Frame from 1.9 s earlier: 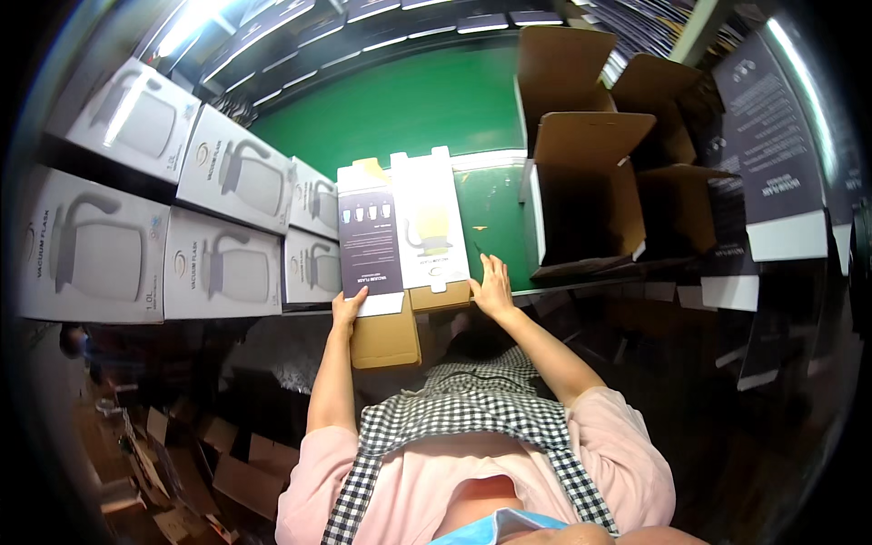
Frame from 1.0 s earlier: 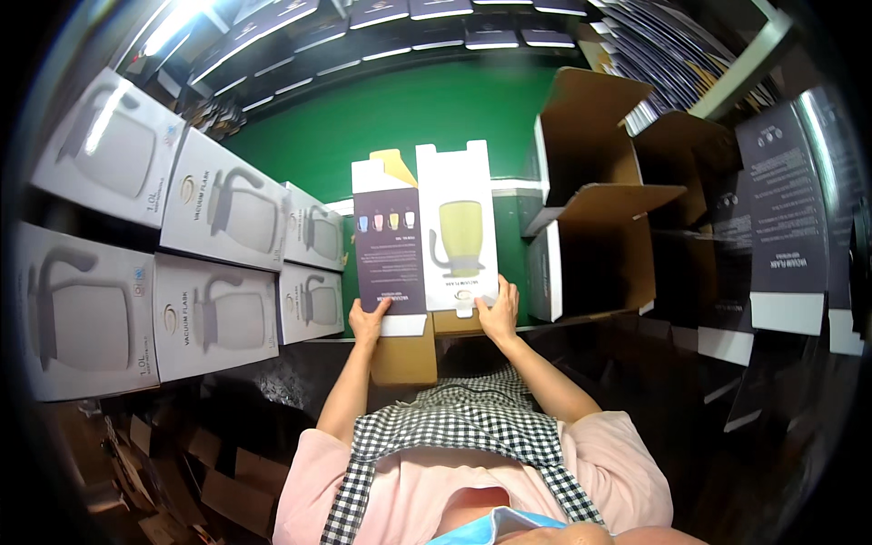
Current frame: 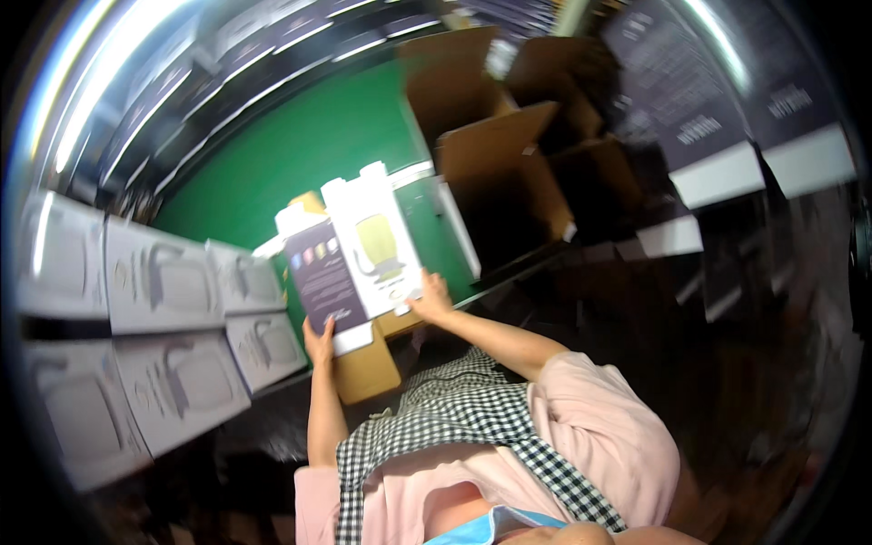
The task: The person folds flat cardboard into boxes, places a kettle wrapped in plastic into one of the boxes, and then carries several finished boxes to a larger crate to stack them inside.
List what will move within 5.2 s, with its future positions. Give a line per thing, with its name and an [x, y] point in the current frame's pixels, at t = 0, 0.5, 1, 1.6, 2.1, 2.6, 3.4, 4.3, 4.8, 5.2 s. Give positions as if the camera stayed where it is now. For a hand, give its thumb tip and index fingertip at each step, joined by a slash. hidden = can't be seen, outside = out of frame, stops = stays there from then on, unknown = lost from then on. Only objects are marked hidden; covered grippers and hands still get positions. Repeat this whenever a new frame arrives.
stack of flat vacuum flask cartons: [354, 266] [343, 255] [354, 267] [338, 280] [374, 255] [374, 254] [349, 281] [343, 300] stops
left hand: [330, 319]/[309, 314] [323, 297]/[307, 301] [339, 312]/[335, 304] [345, 349]/[324, 340] [359, 298]/[347, 288] [358, 303]/[347, 290] [301, 284]/[280, 275] [280, 247]/[272, 235] [199, 264]/[184, 256] unknown
right hand: [407, 301]/[424, 267] [386, 292]/[406, 256] [409, 292]/[429, 261] [407, 292]/[406, 273] [448, 321]/[454, 296] [450, 327]/[450, 315] unknown

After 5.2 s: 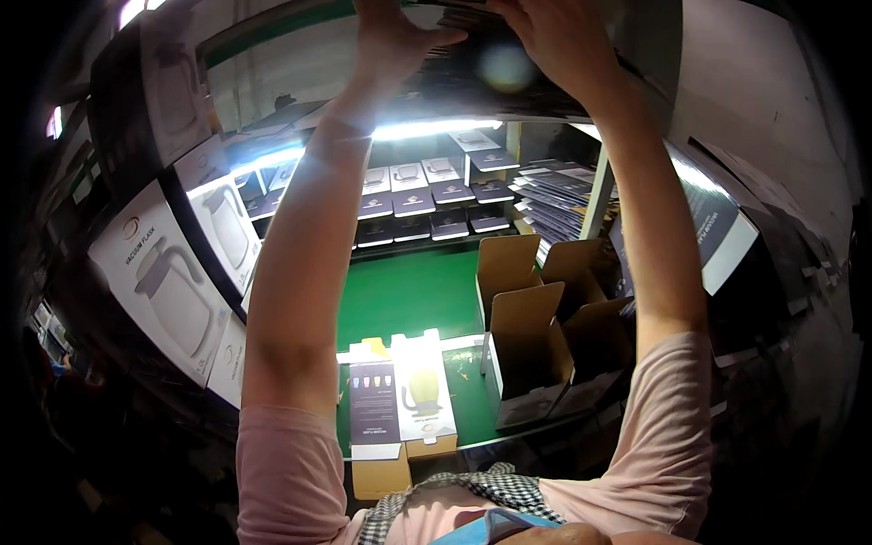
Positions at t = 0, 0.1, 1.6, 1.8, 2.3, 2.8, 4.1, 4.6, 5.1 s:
white and purple vacuum flask carton: [477, 11] [501, 5] [398, 371] [392, 390] [390, 393] [326, 376] [371, 344] [373, 363] [347, 381]
left hand: [462, 33]/outside [463, 13]/outside [333, 425]/[339, 422] [351, 463]/[357, 451] [364, 446]/[346, 443] [281, 395]/[286, 372] [312, 352]/[309, 333] [299, 322]/[324, 328] [312, 351]/[309, 337]
right hand: [503, 1]/outside [563, 14]/outside [452, 427]/[446, 417] [442, 462]/[431, 437] [418, 446]/[400, 435] [398, 374]/[383, 366] [440, 273]/[431, 231] [373, 335]/[396, 252] [354, 379]/[354, 364]

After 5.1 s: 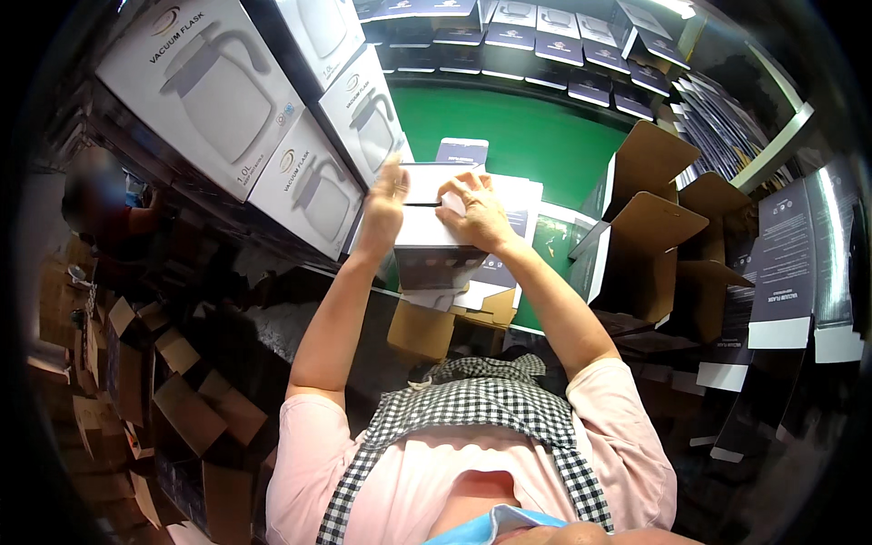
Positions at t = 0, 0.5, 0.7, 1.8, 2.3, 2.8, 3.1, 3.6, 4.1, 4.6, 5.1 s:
white and purple vacuum flask carton: [441, 225] [433, 223] [446, 231] [564, 118] [629, 21] [635, 34] stops
white and purple vacuum flask carton: [490, 252] [490, 252] [490, 252] [490, 252] [490, 252] [490, 252] [490, 252] [504, 202] [511, 232] [477, 210] [460, 205]
left hand: [402, 169]/[402, 151] [412, 198]/[394, 167] [405, 202]/[407, 175] [453, 154]/[461, 157] [570, 36]/[570, 24] [587, 57]/[574, 36] [536, 200]/[527, 172] [437, 274]/[412, 257] [406, 229]/[406, 211] [423, 155]/[410, 170] [346, 127]/[363, 152]
right hand: [441, 213]/[446, 195] [478, 205]/[475, 213] [482, 227]/[470, 237] [495, 310]/[499, 290] [501, 314]/[519, 289] [505, 312]/[523, 290] [505, 314]/[525, 290] [501, 289]/[535, 274] [498, 312]/[472, 284] [527, 103]/[553, 53] [475, 63]/[505, 69]

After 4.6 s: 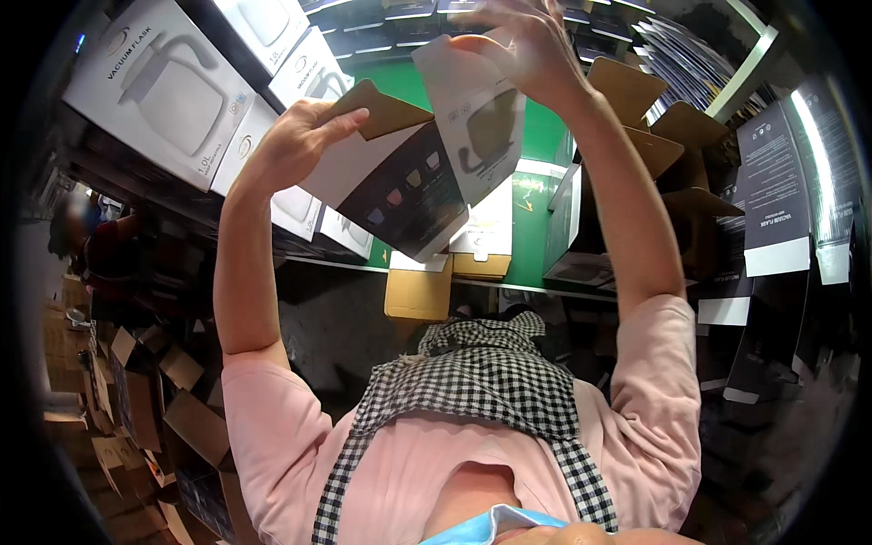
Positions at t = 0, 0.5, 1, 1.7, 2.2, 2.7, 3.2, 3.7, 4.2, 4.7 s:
white and purple vacuum flask carton: [422, 157] [407, 162] [430, 170] [441, 145] [434, 151] [423, 155] [432, 156] [446, 149] [441, 165] [448, 225]
left hand: [363, 114]/[358, 133] [292, 105]/[314, 127] [314, 121]/[346, 129] [367, 135]/[383, 132] [375, 130]/[385, 136] [393, 129]/[387, 128] [440, 139]/[412, 106] [409, 115]/[382, 115] [388, 205]/[380, 179] [393, 222]/[407, 229]
right hand: [462, 50]/outside [410, 26]/[447, 29] [449, 22]/[485, 37] [437, 126]/[476, 73] [441, 147]/[480, 81] [417, 156]/[439, 102] [448, 145]/[467, 127] [519, 173]/[495, 141] [470, 219]/[491, 177] [476, 251]/[488, 211]

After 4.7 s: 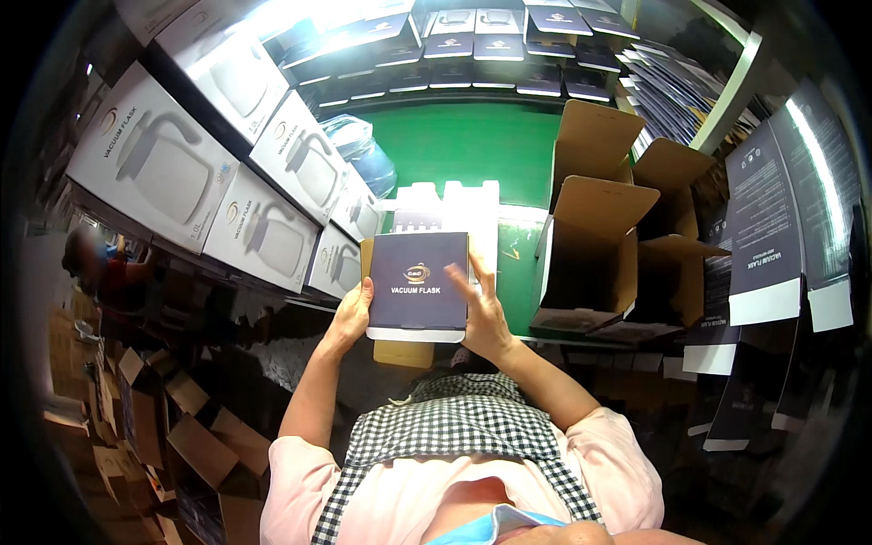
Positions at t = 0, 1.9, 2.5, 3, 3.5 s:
white and purple vacuum flask carton: [444, 211] [444, 211] [411, 240] [403, 234] [403, 227]
left hand: [370, 280]/[386, 284] [442, 218]/[412, 197] [391, 282]/[350, 271] [383, 300]/[380, 294] [352, 237]/[364, 216]
right hand: [448, 307]/[454, 271] [484, 292]/[498, 280] [482, 269]/[482, 264] [495, 92]/[474, 83] [476, 102]/[468, 94]

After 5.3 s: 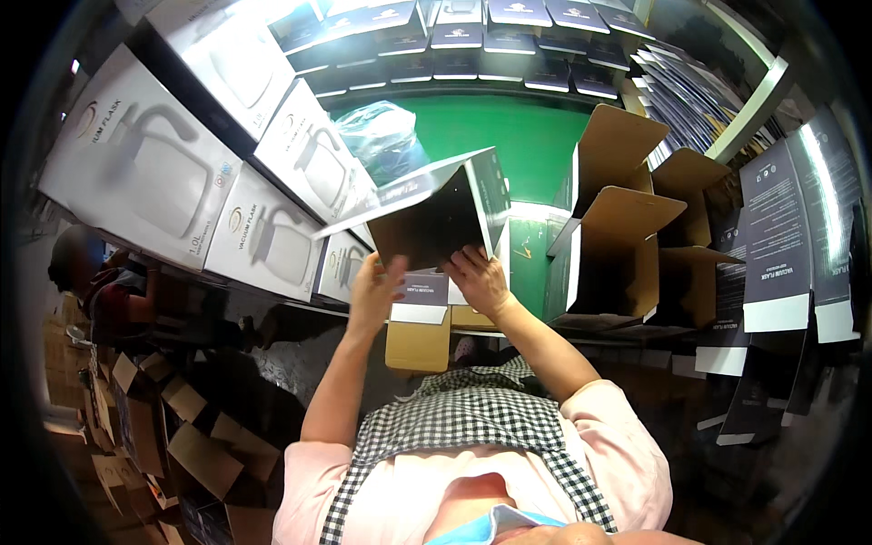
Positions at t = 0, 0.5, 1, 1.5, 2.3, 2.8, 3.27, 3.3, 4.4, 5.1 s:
white and purple vacuum flask carton: [433, 211] [453, 165] [448, 22] [456, 10] [454, 14] [451, 21] stops
white and purple vacuum flask carton: [443, 292] [443, 292] [443, 292] [443, 292] [450, 258] [452, 203] [458, 232] [465, 230] [432, 265] [411, 276]
left hand: [387, 259]/[387, 255] [402, 207]/[392, 196] [426, 40]/[419, 38] [425, 22]/[423, 26] [414, 286]/[387, 277] [377, 265]/[332, 238] [429, 335]/[421, 302] [412, 349]/[418, 301] [349, 232]/[381, 218] [373, 253]/[362, 234]
right hand: [453, 277]/[445, 262] [467, 321]/[461, 307] [479, 302]/[486, 282] [481, 303]/[485, 284] [493, 284]/[511, 269] [521, 266]/[532, 248] [523, 106]/[522, 109] [527, 107]/[525, 112] [421, 271]/[418, 252] [480, 257]/[478, 263]

